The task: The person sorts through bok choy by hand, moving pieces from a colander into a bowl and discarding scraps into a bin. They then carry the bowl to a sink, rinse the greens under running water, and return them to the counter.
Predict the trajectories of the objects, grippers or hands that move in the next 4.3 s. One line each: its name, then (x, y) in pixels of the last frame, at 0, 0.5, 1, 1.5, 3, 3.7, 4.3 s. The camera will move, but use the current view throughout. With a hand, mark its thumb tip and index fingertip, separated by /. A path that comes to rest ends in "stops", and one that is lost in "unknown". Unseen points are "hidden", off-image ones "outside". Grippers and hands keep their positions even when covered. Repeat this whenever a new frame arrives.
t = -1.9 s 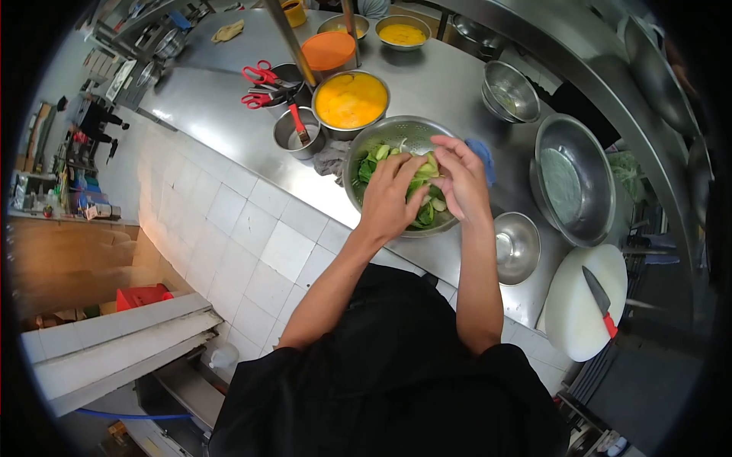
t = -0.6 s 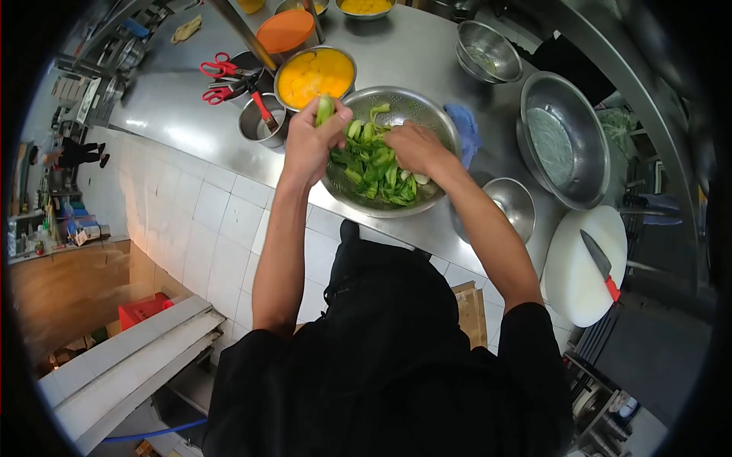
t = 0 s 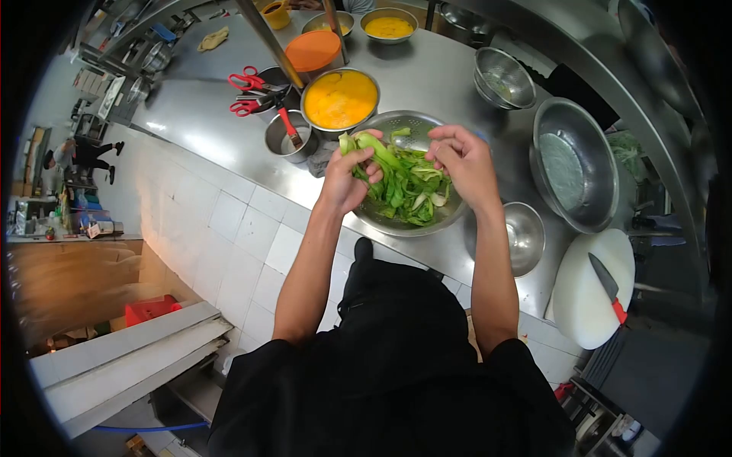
bunch of bok choy: (368, 153) (329, 142) (343, 136) (387, 137) (386, 149) (327, 146) (319, 149)
left hand: (372, 150)/(379, 135) (325, 123)/(341, 118) (334, 117)/(351, 117) (398, 135)/(400, 133) (392, 151)/(386, 151) (342, 139)/(345, 143) (335, 142)/(335, 145)
right hand: (432, 145)/(428, 135) (427, 135)/(421, 128) (428, 154)/(418, 148) (416, 137)/(415, 130) (408, 141)/(410, 153) (424, 138)/(422, 139) (415, 138)/(422, 138)

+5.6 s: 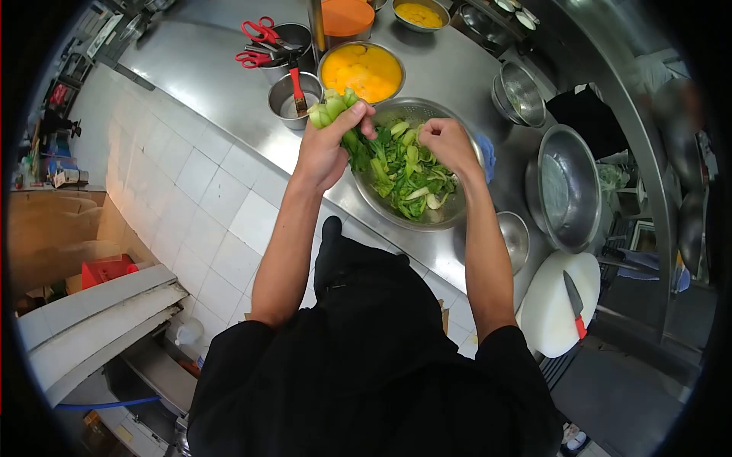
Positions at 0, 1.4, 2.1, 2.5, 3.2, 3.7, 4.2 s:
bunch of bok choy: (341, 121) (402, 106) (402, 99) (413, 117) (401, 136) (366, 113) (364, 112)
left hand: (361, 105)/(370, 108) (424, 111)/(431, 105) (425, 99)/(425, 98) (427, 123)/(430, 106) (400, 136)/(408, 127) (383, 93)/(384, 99) (390, 101)/(385, 100)
right hand: (410, 141)/(412, 143) (452, 135)/(446, 128) (436, 106)/(443, 108) (436, 110)/(437, 107) (487, 102)/(479, 100) (443, 201)/(442, 195) (494, 146)/(484, 135)

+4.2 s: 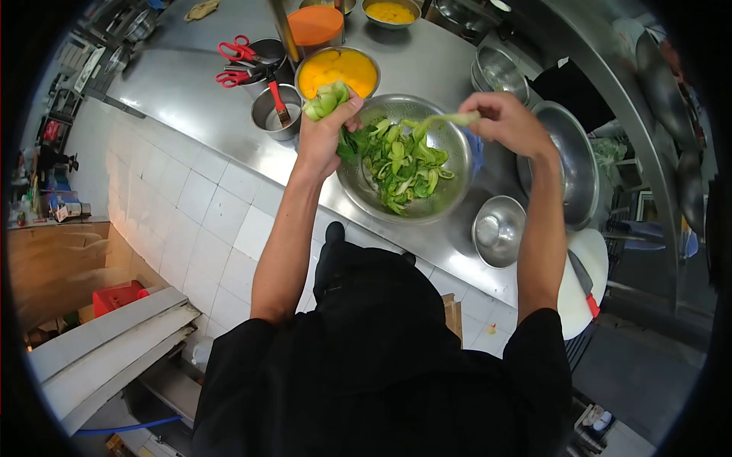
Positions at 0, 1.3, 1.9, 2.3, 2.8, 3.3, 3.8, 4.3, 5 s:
bunch of bok choy: (335, 114) (374, 120) (375, 114) (370, 120) (352, 129) (355, 133) (332, 121) (330, 131) (387, 110)
left hand: (359, 100)/(355, 100) (396, 120)/(397, 111) (397, 119)/(395, 114) (391, 128)/(390, 119) (377, 135)/(381, 116) (379, 140)/(382, 124) (348, 107)/(357, 105) (342, 113)/(346, 116) (408, 117)/(408, 102)
right hand: (471, 129)/(460, 120) (415, 130)/(414, 118) (408, 110)/(409, 125) (440, 88)/(445, 107) (419, 120)/(418, 112) (389, 132)/(387, 122) (424, 138)/(422, 137) (438, 144)/(431, 139) (425, 116)/(414, 90)

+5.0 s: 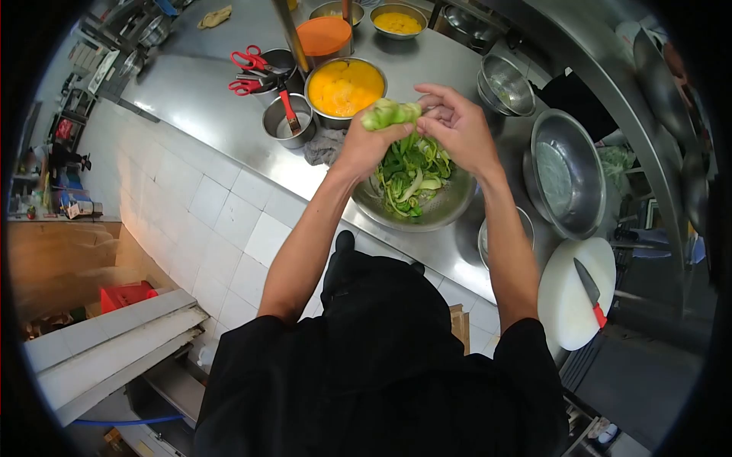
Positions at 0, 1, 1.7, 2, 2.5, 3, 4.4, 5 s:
bunch of bok choy: (390, 119) (352, 110) (344, 131) (328, 138) (332, 131) (338, 123) (326, 143) (384, 107)
left hand: (410, 125)/(410, 111) (371, 109)/(372, 91) (360, 120)/(362, 114) (341, 122)/(341, 117) (343, 115)/(347, 118) (366, 119)/(359, 111) (339, 137)/(339, 116) (413, 111)/(413, 100)
right hand: (426, 124)/(416, 99) (392, 119)/(390, 116) (397, 136)/(400, 128) (442, 171)/(437, 168) (440, 175)/(436, 172) (474, 131)/(465, 125) (401, 134)/(404, 130) (464, 133)/(458, 122)

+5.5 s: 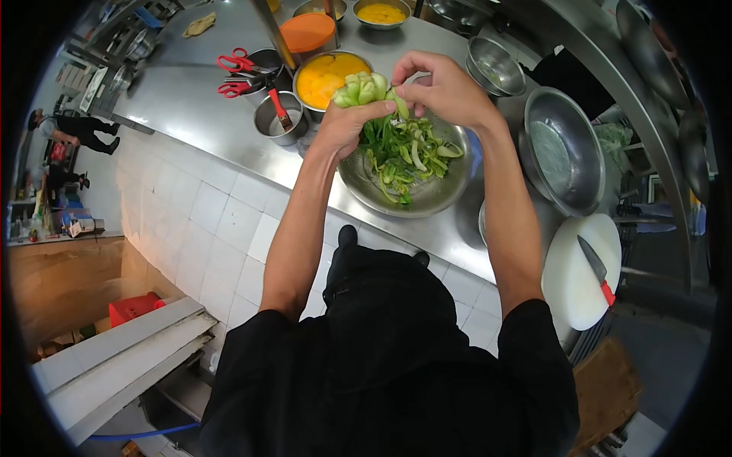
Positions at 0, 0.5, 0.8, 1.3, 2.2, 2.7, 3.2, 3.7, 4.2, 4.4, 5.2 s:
bunch of bok choy: (366, 99) (366, 110) (365, 113) (378, 115) (326, 116) (317, 122) (327, 126) (388, 116) (388, 114) (383, 116) (381, 120)
left hand: (395, 107)/(387, 87) (375, 116)/(371, 95) (369, 121)/(371, 99) (375, 117)/(374, 99) (340, 108)/(338, 97) (328, 107)/(327, 101) (346, 118)/(338, 106) (410, 120)/(404, 109) (407, 116)/(402, 109) (400, 113)/(395, 106) (400, 125)/(401, 110)
right hand: (401, 92)/(399, 83) (404, 104)/(414, 112) (411, 107)/(419, 116) (402, 113)/(407, 117) (429, 135)/(427, 134) (428, 118)/(421, 113) (405, 141)/(408, 133) (428, 127)/(418, 102) (419, 140)/(420, 108) (411, 136)/(421, 106) (426, 118)/(420, 104)

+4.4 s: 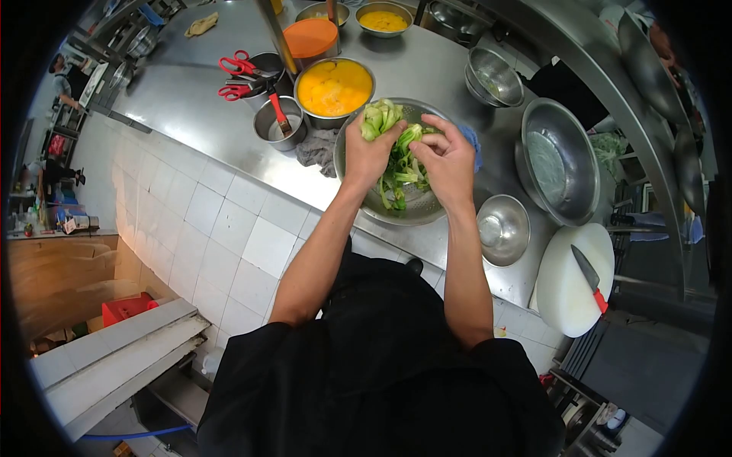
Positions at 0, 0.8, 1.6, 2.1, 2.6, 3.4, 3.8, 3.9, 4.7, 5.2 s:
bunch of bok choy: (384, 126) (382, 130) (377, 132) (385, 123) (377, 126) (371, 127) (359, 116) (349, 112) (315, 134) (340, 96)
bok choy piece: hidden hidden hidden hidden hidden hidden hidden hidden (396, 142) (418, 114)
left hand: (401, 124)/(396, 117) (401, 136)/(403, 121) (394, 135)/(388, 117) (402, 132)/(394, 112) (395, 134)/(394, 114) (375, 110)/(388, 109) (375, 109)/(378, 99) (366, 103)/(370, 94) (329, 121)/(327, 114) (368, 92)/(365, 81)
right hand: (411, 147)/(422, 117) (427, 130)/(421, 115) (404, 138)/(410, 143) (407, 137)/(400, 126) (411, 139)/(409, 146) (399, 117)/(399, 107) (409, 102)/(413, 99) (415, 99)/(417, 94) (413, 131)/(405, 124) (424, 104)/(422, 90)

